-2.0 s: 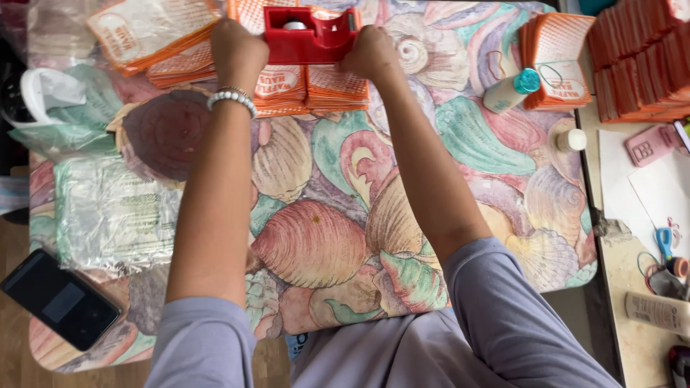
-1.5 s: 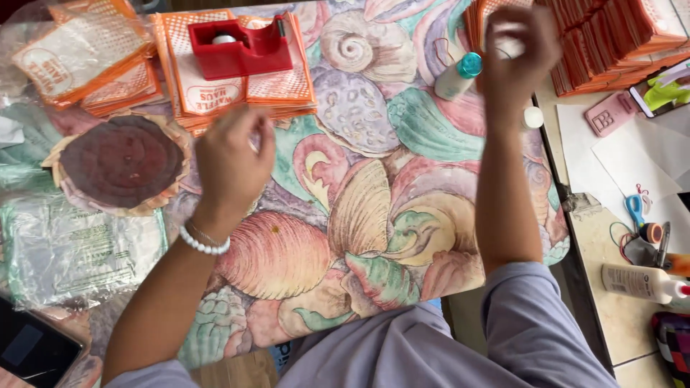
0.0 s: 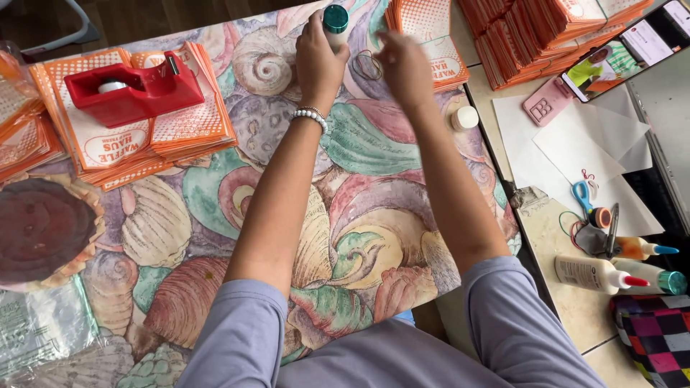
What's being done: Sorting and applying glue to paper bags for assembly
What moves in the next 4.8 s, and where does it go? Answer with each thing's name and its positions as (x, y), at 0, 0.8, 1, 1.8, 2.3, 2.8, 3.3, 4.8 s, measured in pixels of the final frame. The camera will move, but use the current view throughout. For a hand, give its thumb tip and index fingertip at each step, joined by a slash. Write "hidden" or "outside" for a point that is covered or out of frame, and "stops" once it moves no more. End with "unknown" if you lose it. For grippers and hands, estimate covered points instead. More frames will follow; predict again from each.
white glue bottle with teal cap: (335, 27) (331, 44) stops
thick stack of orange and white paper bags: (429, 39) (401, 107) (328, 217) (233, 237) (192, 217) (232, 238) (253, 223) (260, 189)
green rubber band: (434, 40) (386, 118) (317, 240) (366, 137) (390, 87) (353, 96) stops
left hand: (344, 45)/(318, 11) (350, 182)/(302, 130) (315, 226)/(286, 195) (201, 236)/(172, 223) (153, 232)/(130, 221) (215, 266)/(180, 229) (202, 245)/(182, 202) (204, 224)/(234, 203)
right hand: (376, 51)/(380, 31) (403, 115)/(409, 90) (333, 223)/(350, 180) (324, 266)/(329, 263) (394, 69)/(389, 64) (272, 236)/(256, 200) (286, 238)/(284, 195) (291, 209)/(285, 187)

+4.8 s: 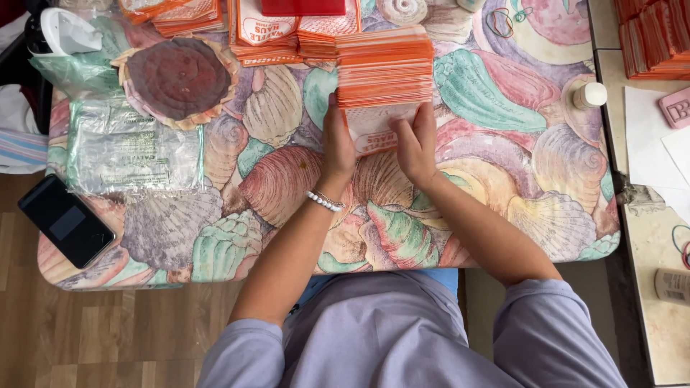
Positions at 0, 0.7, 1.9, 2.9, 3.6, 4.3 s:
thick stack of orange and white paper bags: (384, 88) (394, 111) (421, 114) stops
left hand: (334, 95)/(362, 89) (357, 99)/(359, 63) (354, 101)/(371, 92) stops
right hand: (398, 124)/(402, 99) (413, 133)/(404, 71) (396, 130)/(387, 118) (403, 144)/(387, 135) (400, 159)/(394, 146) (413, 149)/(394, 136)

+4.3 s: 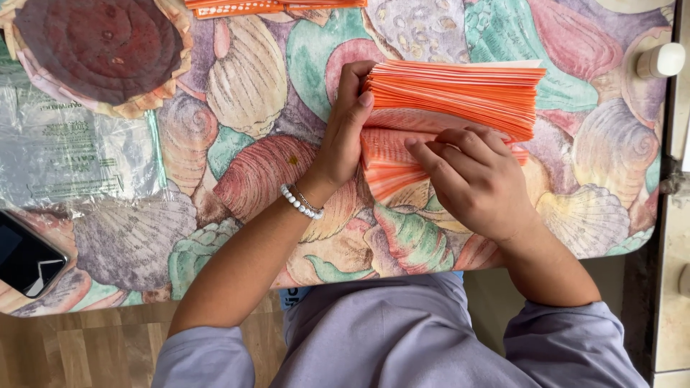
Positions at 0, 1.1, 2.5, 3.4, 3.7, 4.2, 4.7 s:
thick stack of orange and white paper bags: (451, 101) (446, 114) (354, 47) (354, 47) (354, 47) (354, 47) (351, 42)
thinner stack of orange and white paper bags: (401, 167) (617, 131) stops
left hand: (368, 96)/(381, 77) (398, 132)/(400, 98) (327, 120)/outside (344, 109)/(340, 58) (336, 103)/(342, 75) (331, 100)/(328, 56) (306, 51)/(236, 6)
right hand: (441, 164)/(415, 145) (506, 180)/(599, 87) (398, 116)/outside outside outside (370, 17)/outside (513, 8)/outside

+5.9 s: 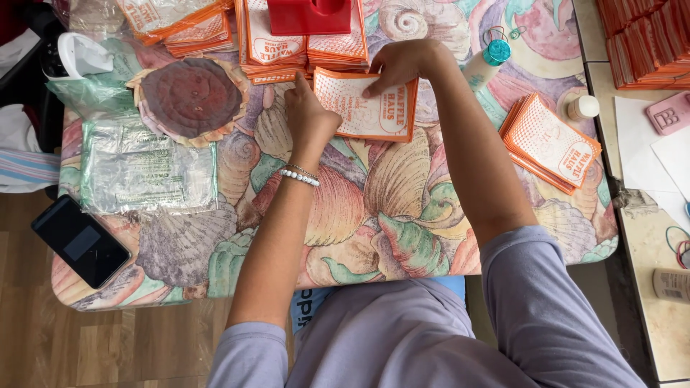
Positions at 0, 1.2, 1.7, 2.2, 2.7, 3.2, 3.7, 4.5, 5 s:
thick stack of orange and white paper bags: (364, 106) (356, 127) (370, 94) (392, 100) (397, 101) (401, 103) (398, 106) (398, 125) (391, 113)
green rubber band: (495, 36) (495, 36) (495, 36) (501, 44) (497, 46) (491, 49) (432, 83) (447, 97) (440, 94)
left hand: (339, 118)/(292, 72) (342, 135)/(337, 118) (389, 101)/(360, 73) (404, 115)/(383, 77) (404, 111)/(390, 88) (407, 114)/(390, 87) (408, 114)/(389, 83) (450, 92)/(422, 84) (340, 74)/(359, 62)
right hand: (364, 96)/(375, 79) (371, 136)/(384, 119) (385, 113)/(407, 100) (496, 46)/(505, 49) (563, 26)/(565, 13) (469, 94)/(500, 59) (417, 123)/(416, 64) (419, 103)/(438, 100) (412, 110)/(406, 68)

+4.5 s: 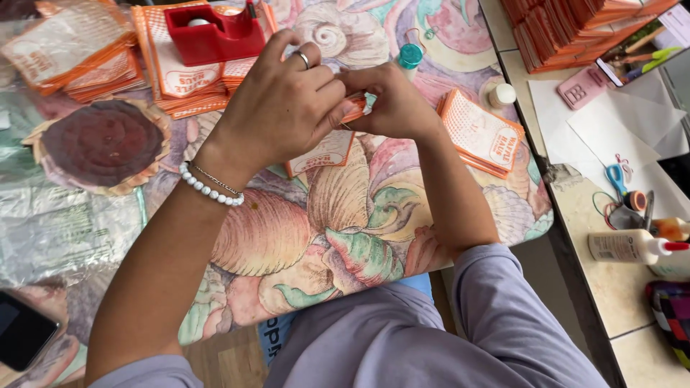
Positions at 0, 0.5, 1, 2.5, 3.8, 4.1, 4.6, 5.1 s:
thick stack of orange and white paper bags: (323, 138) (317, 126) (316, 128) (321, 119) (317, 118) (302, 105) (359, 42) (419, 8)
green rubber band: (364, 105) (357, 103) (356, 106) (321, 128) (321, 137) (312, 122) (355, 39) (413, 9)
left hand: (357, 103)/(329, 99) (247, 98)/(263, 84) (262, 110)/(267, 91) (295, 137)/(275, 82) (324, 146)/(308, 118) (296, 123)/(285, 114) (266, 112)/(266, 90) (296, 124)/(281, 99)
right hand: (337, 114)/(353, 110) (333, 123)/(316, 83) (334, 122)/(315, 95) (340, 125)/(338, 107) (337, 149)/(314, 88) (317, 122)/(309, 97) (370, 38)/(376, 14) outside

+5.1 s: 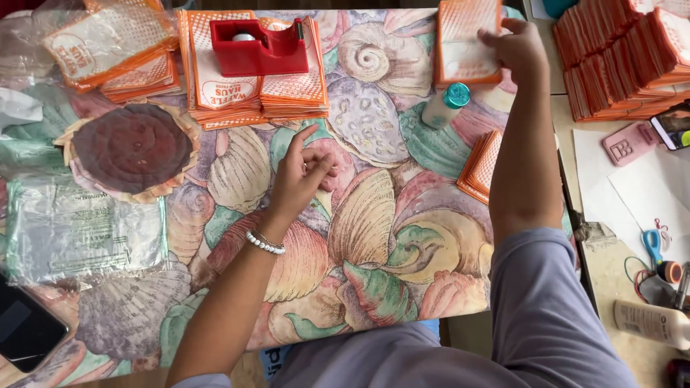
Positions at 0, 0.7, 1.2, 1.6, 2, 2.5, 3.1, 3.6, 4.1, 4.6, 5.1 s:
thick stack of orange and white paper bags: (469, 41) (475, 75) stops
thinner stack of orange and white paper bags: (482, 167) (482, 167) (506, 216) (476, 202) (395, 180) (401, 199) (399, 252) (362, 197) (367, 194) (359, 197) (356, 201)
left hand: (331, 158)/(318, 127) (340, 169)/(321, 126) (344, 173)/(324, 130) (347, 174)/(357, 127) (383, 172)/(382, 155) (404, 163)/(388, 158) (405, 220)/(370, 159) (314, 155)/(311, 167) (329, 162)/(327, 163) (308, 145)/(312, 175) (325, 156)/(327, 169)
right hand: (480, 32)/(497, 24) (487, 213)/(515, 132) (497, 195)/(503, 157) (476, 167)/(481, 151) (398, 172)/(407, 137) (403, 174)/(410, 134) (405, 199)/(405, 196) (412, 164)/(411, 162) (390, 183)/(410, 143) (389, 182)/(394, 159) (384, 189)/(388, 158)

